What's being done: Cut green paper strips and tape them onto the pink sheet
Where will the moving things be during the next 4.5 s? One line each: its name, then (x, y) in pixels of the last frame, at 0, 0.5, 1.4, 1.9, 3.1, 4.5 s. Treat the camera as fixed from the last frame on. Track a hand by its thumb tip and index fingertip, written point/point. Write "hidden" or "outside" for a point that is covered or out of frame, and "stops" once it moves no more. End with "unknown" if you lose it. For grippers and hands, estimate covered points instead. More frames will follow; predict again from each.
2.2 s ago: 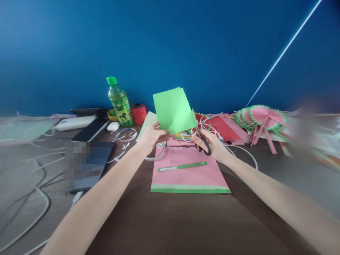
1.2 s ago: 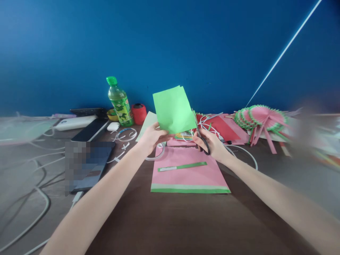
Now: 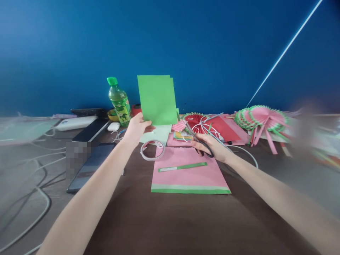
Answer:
green paper sheet: (157, 100) (166, 112) (174, 116) (174, 116) (164, 109) (163, 127)
black-handled scissors: (196, 139) (195, 144) (192, 148) (192, 148) (194, 146) (199, 152)
roll of white tape: (152, 150) (152, 150) (152, 150) (152, 150) (152, 150) (171, 144)
small green paper piece: hidden hidden (177, 145) (177, 145) (180, 156) (180, 156)
left hand: (152, 123)/(152, 117) (151, 129)/(149, 125) (155, 131)/(156, 128) (154, 131)/(158, 127) (150, 127)/(148, 125) (160, 154)/(165, 154)
right hand: (190, 144)/(195, 146) (191, 153)/(196, 151) (190, 158)/(195, 157) (190, 158)/(194, 157) (190, 155)/(193, 151) (196, 141)/(194, 137)

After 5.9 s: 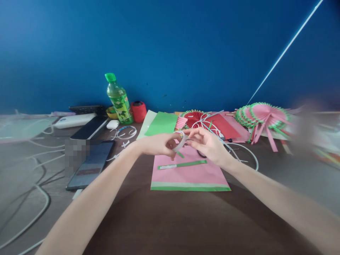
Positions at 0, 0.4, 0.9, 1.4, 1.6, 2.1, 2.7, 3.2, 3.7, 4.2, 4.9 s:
roll of white tape: (179, 141) (179, 143) (182, 145) (181, 145) (181, 143) (152, 149) stops
long green paper strip: (182, 164) (182, 164) (182, 164) (182, 164) (182, 164) (182, 164) (182, 164) (173, 168) stops
left hand: (174, 157)/(185, 147) (177, 151)/(186, 147) (179, 148)/(178, 156) (175, 151)/(171, 160) (179, 151)/(178, 161) (161, 148)/(158, 151) (177, 164)/(177, 164) (171, 165)/(174, 166) (169, 164)/(174, 166) (174, 165)/(173, 166) (175, 165)/(173, 166)
right hand: (188, 142)/(190, 140) (189, 140)/(194, 142) (189, 143)/(196, 141) (190, 144)/(193, 139) (200, 133)/(203, 132) (188, 149)/(189, 149) (190, 158)/(192, 154) (179, 162)/(186, 159) (179, 163)/(186, 160) (182, 164)/(185, 162) (185, 160)/(189, 161)

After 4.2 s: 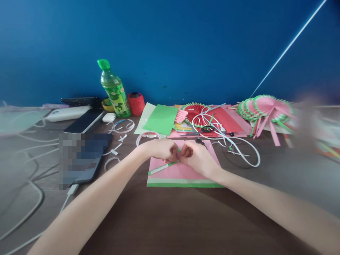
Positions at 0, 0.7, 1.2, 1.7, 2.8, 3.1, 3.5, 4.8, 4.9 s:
roll of white tape: (149, 140) (149, 140) (149, 140) (150, 142) (178, 128) (178, 128) (178, 127) stops
long green paper strip: (171, 164) (171, 163) (173, 163) (172, 155) stops
left hand: (173, 160)/(172, 161) (174, 159)/(172, 160) (169, 159)/(171, 162) (153, 152)/(152, 148) (182, 140)/(191, 131) (181, 138)/(186, 136) (183, 136)/(185, 136) (182, 135)/(179, 137) (183, 135)/(179, 137)
right hand: (182, 159)/(184, 157) (184, 155)/(188, 155) (187, 152)/(188, 152) (189, 150)/(188, 150) (191, 142)/(186, 127) (191, 143)/(185, 131) (191, 144)/(187, 127) stops

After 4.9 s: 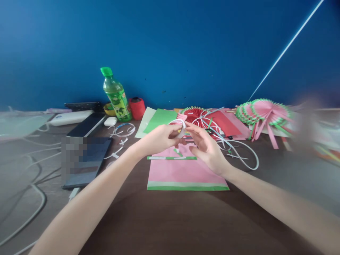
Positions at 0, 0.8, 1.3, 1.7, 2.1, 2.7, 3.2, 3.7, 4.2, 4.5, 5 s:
roll of white tape: (177, 130) (179, 132) (182, 135) (184, 137) (183, 137) (184, 142) (185, 139) (185, 136) stops
left hand: (182, 139)/(178, 141) (187, 142)/(185, 143) (189, 146)/(190, 145) (191, 144)/(192, 141) (192, 141)/(184, 133) (187, 138)/(188, 136) (188, 141)/(190, 132) (188, 141)/(189, 130) (186, 136)/(187, 122) (187, 137)/(189, 124) (191, 141)/(191, 127)
right hand: (190, 149)/(187, 130) (191, 143)/(189, 134) (191, 139)/(196, 140) (193, 136)/(197, 138) (195, 135)/(197, 133) (190, 137)/(193, 135) (192, 138)/(194, 138) (193, 138)/(194, 142) (193, 139)/(194, 140) (191, 140)/(192, 138) (194, 138)/(193, 141)

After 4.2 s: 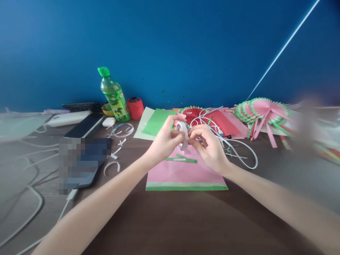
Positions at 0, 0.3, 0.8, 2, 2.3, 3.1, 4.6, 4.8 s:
roll of white tape: (182, 136) (182, 138) (184, 136) (181, 131) (181, 131) (182, 130) (164, 134) (154, 144)
left hand: (184, 136)/(185, 122) (184, 137)/(187, 124) (189, 141)/(189, 127) (185, 137)/(185, 123) (184, 136)/(185, 121) (183, 138)/(187, 122) (162, 143)/(172, 130) (155, 152)/(163, 141)
right hand: (191, 140)/(192, 141) (189, 140)/(190, 138) (191, 138)/(191, 141) (191, 138)/(190, 141) (192, 139)/(189, 141) (195, 132)/(194, 134) (191, 135)/(195, 135) (186, 144)/(193, 142)

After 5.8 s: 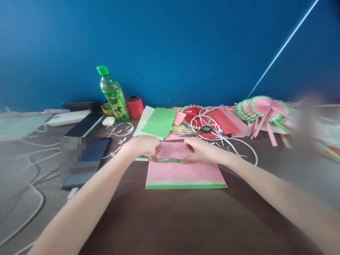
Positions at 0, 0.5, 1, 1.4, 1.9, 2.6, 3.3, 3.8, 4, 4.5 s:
long green paper strip: (161, 160) (161, 160) (159, 160) (164, 160) (164, 160) (164, 160) (182, 160) (182, 161) (182, 161) (138, 159)
left hand: (159, 162)/(155, 156) (157, 161)/(156, 157) (161, 149)/(160, 150) (177, 144)/(179, 147) (177, 148)/(175, 152) (178, 156)/(172, 160) (180, 156)/(178, 161) stops
right hand: (183, 163)/(190, 151) (183, 162)/(190, 151) (183, 159)/(190, 151) (185, 139)/(182, 142) (182, 141)/(185, 145) (186, 156)/(186, 159) (187, 157)/(190, 159) stops

